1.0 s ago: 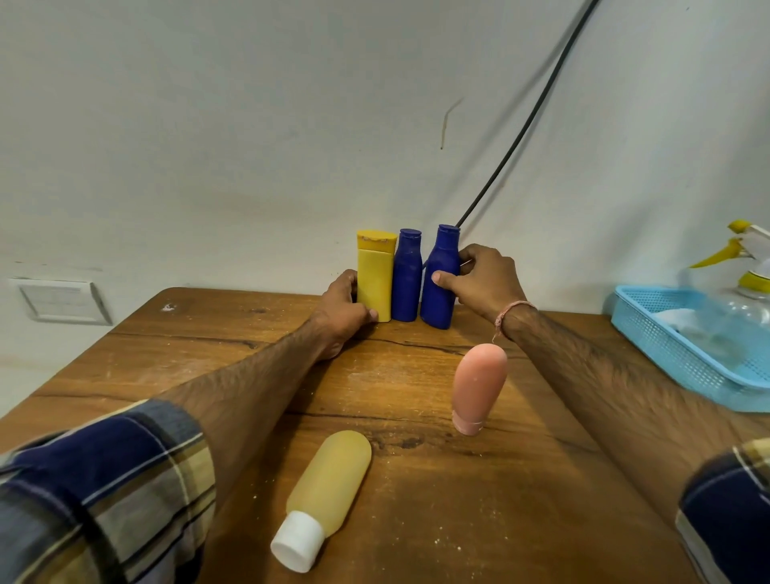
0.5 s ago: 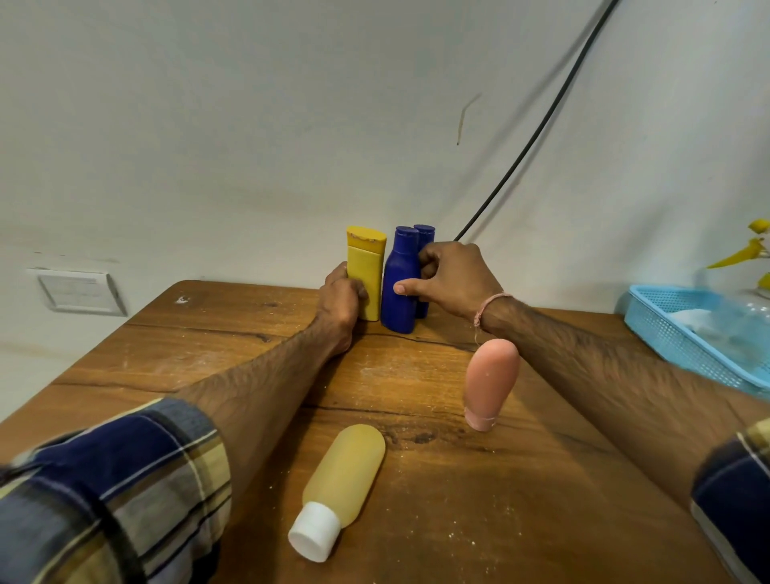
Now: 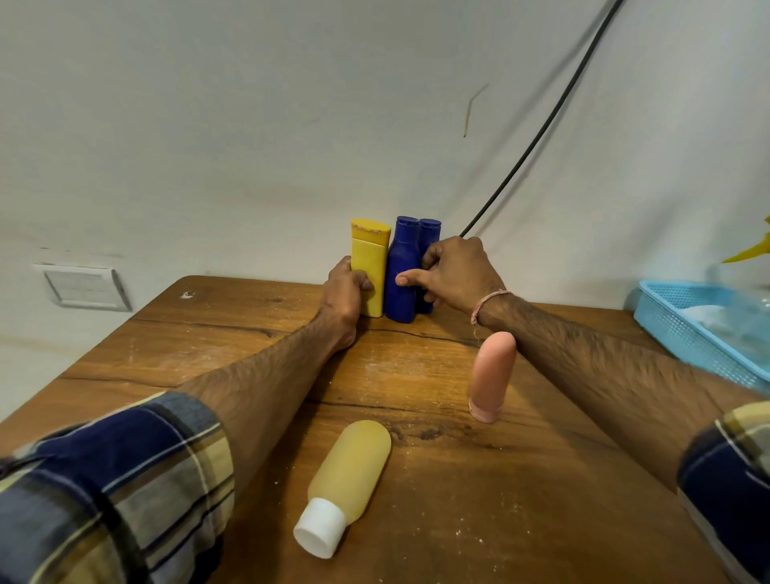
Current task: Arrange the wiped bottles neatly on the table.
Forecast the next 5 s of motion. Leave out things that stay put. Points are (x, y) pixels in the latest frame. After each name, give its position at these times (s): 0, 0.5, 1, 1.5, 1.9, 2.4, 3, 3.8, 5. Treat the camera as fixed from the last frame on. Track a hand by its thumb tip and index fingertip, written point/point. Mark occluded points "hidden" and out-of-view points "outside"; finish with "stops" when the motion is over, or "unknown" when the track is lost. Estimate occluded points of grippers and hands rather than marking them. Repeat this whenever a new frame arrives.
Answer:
pink squeeze bottle: (491, 377) (491, 377) (491, 377) (491, 377) (491, 377) (491, 377) (491, 377) (491, 364) (456, 283)
translucent yellow bottle with white cap: (346, 483) (346, 483) (346, 483) (346, 483) (346, 483) (346, 483) (346, 483) (346, 483) (414, 327)
left hand: (366, 286)/(372, 270) (366, 287)/(371, 267) (379, 296)/(373, 262) (396, 298)/(372, 258) (400, 298)/(375, 259) (385, 299)/(373, 262) (384, 303)/(371, 262) (365, 401)/(353, 366) (430, 350)/(398, 300)
right hand: (401, 277)/(420, 272) (402, 275)/(422, 274) (423, 285)/(438, 259) (429, 288)/(437, 266) (428, 289)/(439, 267) (428, 295)/(440, 274) (453, 318)/(466, 294) (474, 394)/(494, 341) (463, 304)/(481, 299)

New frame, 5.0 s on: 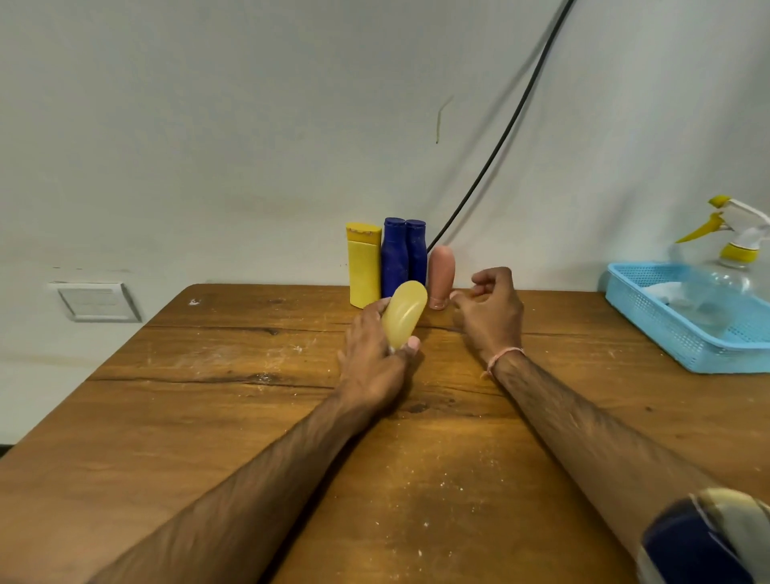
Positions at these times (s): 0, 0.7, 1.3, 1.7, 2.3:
translucent yellow bottle with white cap: (403, 317) (483, 279) (467, 276) stops
left hand: (417, 336)/(387, 293) (415, 301)/(337, 253) (411, 297)/(343, 248) (394, 308)/(346, 252) (369, 298)/(345, 258)
right hand: (446, 293)/(462, 288) (473, 284)/(490, 272) (455, 284)/(472, 276) (453, 288)/(472, 276) (450, 293)/(471, 280)

